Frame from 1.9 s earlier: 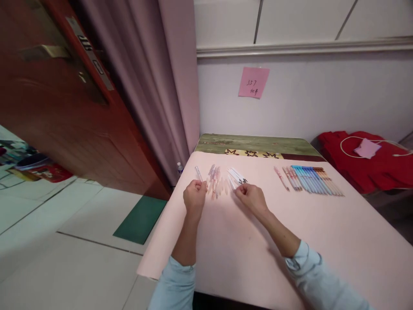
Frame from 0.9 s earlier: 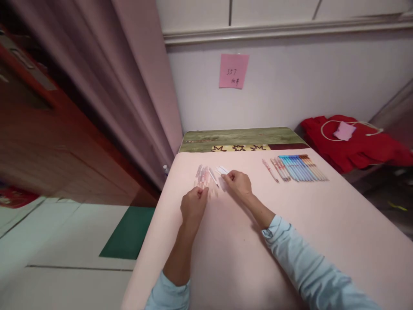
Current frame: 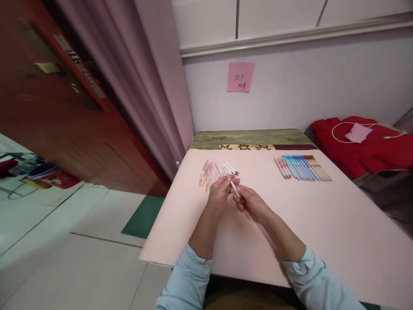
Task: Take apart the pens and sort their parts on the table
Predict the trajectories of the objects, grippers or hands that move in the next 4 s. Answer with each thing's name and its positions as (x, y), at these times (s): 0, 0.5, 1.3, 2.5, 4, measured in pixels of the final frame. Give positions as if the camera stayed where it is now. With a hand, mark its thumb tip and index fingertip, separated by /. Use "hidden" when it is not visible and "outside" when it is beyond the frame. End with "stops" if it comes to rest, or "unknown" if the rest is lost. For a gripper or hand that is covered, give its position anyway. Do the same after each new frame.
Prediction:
pink patterned pen: (234, 187) (206, 192) (209, 191) (234, 194) (215, 170)
left hand: (234, 177)/(236, 177) (202, 185)/(204, 184) (206, 183)/(209, 183) (230, 182)/(231, 182) (217, 167)/(217, 167)
right hand: (234, 187)/(231, 194) (223, 175)/(226, 178) (233, 168)/(236, 171) (231, 191)/(233, 198) (224, 170)/(223, 180)

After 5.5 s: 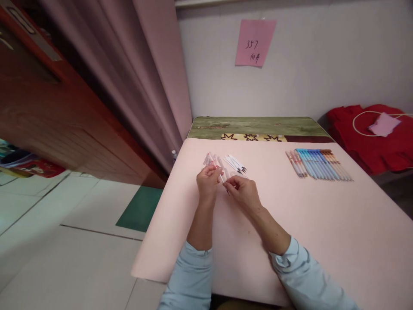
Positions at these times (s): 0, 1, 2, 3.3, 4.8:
pink patterned pen: (292, 164) (292, 164) (262, 175) (253, 205) (227, 172)
white pen refill: (221, 177) (237, 163) hidden hidden hidden
left hand: (222, 167)/(218, 168) (221, 176)/(218, 179) (243, 191)/(241, 187) (254, 195)/(252, 192) (226, 165)/(226, 164)
right hand: (224, 184)/(225, 186) (244, 165)/(248, 169) (276, 183)/(271, 187) (257, 213)/(251, 218) (233, 176)/(236, 183)

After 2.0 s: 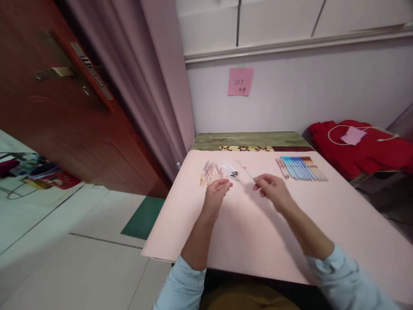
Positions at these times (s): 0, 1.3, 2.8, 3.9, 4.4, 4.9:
pink patterned pen: (248, 174) (239, 195) (220, 173) (206, 164) (210, 168) hidden
white pen refill: hidden hidden hidden (225, 173) (231, 167) hidden
left hand: (231, 184)/(230, 182) (236, 183)/(237, 184) (219, 166)/(220, 166) (212, 164)/(212, 168) (217, 171)/(214, 176) (203, 169)/(204, 173)
right hand: (256, 178)/(255, 183) (237, 194)/(236, 203) (225, 174)/(228, 180) (231, 179)/(231, 182) (240, 168)/(242, 170) (224, 186)/(223, 187)

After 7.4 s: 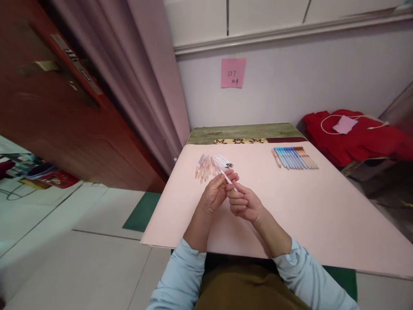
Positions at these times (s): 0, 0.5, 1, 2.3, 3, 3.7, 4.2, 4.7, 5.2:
pink patterned pen: (227, 179) (228, 183) (220, 178) (211, 158) (191, 157) (195, 158) (203, 161) (204, 159) hidden
white pen refill: hidden hidden hidden hidden (207, 162) (223, 158) (223, 160) hidden hidden
left hand: (225, 175)/(230, 173) (225, 172)/(225, 174) (217, 170)/(218, 171) (213, 155)/(214, 157) (196, 156)/(197, 158) (201, 157)/(197, 159) (209, 158)/(209, 163) (210, 161)/(207, 162) (219, 164)/(213, 172)
right hand: (230, 180)/(230, 189) (233, 177)/(226, 193) (221, 177)/(226, 184) (222, 164)/(225, 169) (224, 170)/(228, 172) (231, 161)/(231, 164) (230, 160)/(231, 163) (249, 164)/(251, 170) (278, 156)/(282, 160)

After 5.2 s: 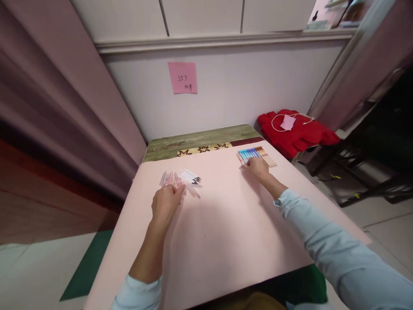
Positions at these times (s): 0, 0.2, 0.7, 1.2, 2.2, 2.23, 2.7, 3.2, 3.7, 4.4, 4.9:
pink patterned pen: (241, 160) (242, 160) (208, 189) (198, 214) (185, 194) (184, 194) (182, 190) (171, 189) (153, 192) (165, 192) (174, 185)
white pen refill: hidden hidden hidden hidden hidden hidden hidden (181, 192) (173, 192) (188, 178) (199, 172)
left hand: (184, 187)/(178, 199) (195, 195)/(192, 206) (200, 194)/(205, 193) (194, 203)/(199, 202) (180, 187)/(180, 189) (180, 186)/(180, 189) (179, 182)/(179, 184) (174, 184)/(174, 186) (157, 189)/(158, 191) (174, 191)/(166, 191) (182, 191)/(177, 192)
right hand: (244, 163)/(248, 166) (243, 160)/(244, 164) (214, 193)/(214, 197) (200, 212)/(194, 225) (185, 201)/(197, 197) (185, 199)/(196, 197) (188, 195)/(193, 194) (189, 195)/(194, 198) (190, 196)/(197, 190) (195, 179)/(196, 180) (202, 175)/(206, 176)

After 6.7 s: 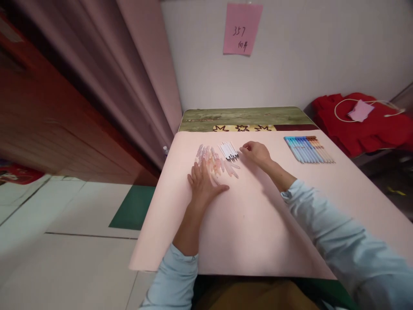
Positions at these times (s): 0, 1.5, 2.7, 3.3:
bunch of blue and brown pens: (309, 150) (308, 145) (303, 145) (301, 154)
left hand: (227, 188)/(203, 160) (232, 194)/(221, 178) (299, 134)/(297, 129) (299, 144)/(298, 142)
right hand: (242, 149)/(244, 151) (297, 143)/(309, 141) (306, 132)/(302, 128) (301, 144)/(295, 140)

